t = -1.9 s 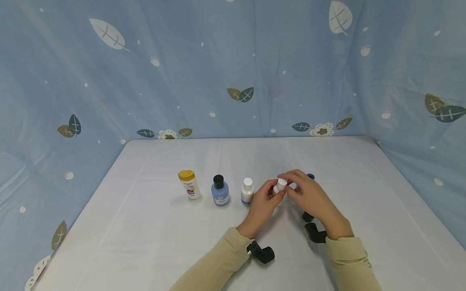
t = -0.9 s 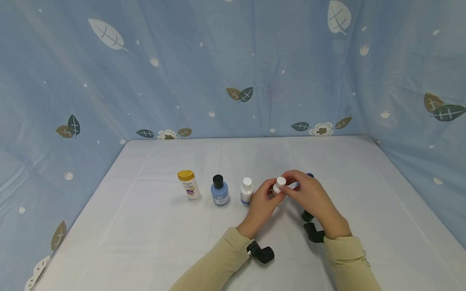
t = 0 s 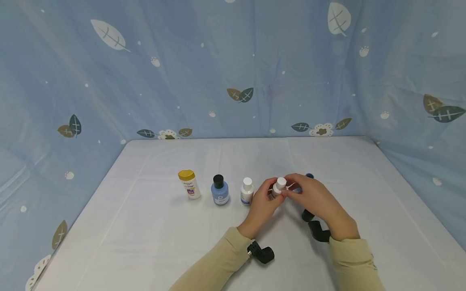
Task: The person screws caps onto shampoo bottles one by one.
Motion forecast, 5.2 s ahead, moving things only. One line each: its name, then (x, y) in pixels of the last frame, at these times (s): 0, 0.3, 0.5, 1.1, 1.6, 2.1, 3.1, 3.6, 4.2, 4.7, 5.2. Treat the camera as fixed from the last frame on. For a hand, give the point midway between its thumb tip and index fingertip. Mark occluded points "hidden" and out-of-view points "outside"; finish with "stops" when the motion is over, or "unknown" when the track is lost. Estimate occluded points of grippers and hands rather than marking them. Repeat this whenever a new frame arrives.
black bottle cap: (308, 215) (308, 215) (308, 215) (308, 215) (308, 215) (308, 215) (315, 211) (333, 189) (328, 179) (318, 181) (316, 183)
left hand: (283, 187) (283, 187) (283, 185) (289, 183) (301, 188) (308, 194) (310, 185) (313, 189) stops
right hand: (282, 188) (289, 190) (291, 191) (313, 167) (316, 186) (310, 207) (312, 206) (334, 186) (332, 179) (322, 182) (320, 185)

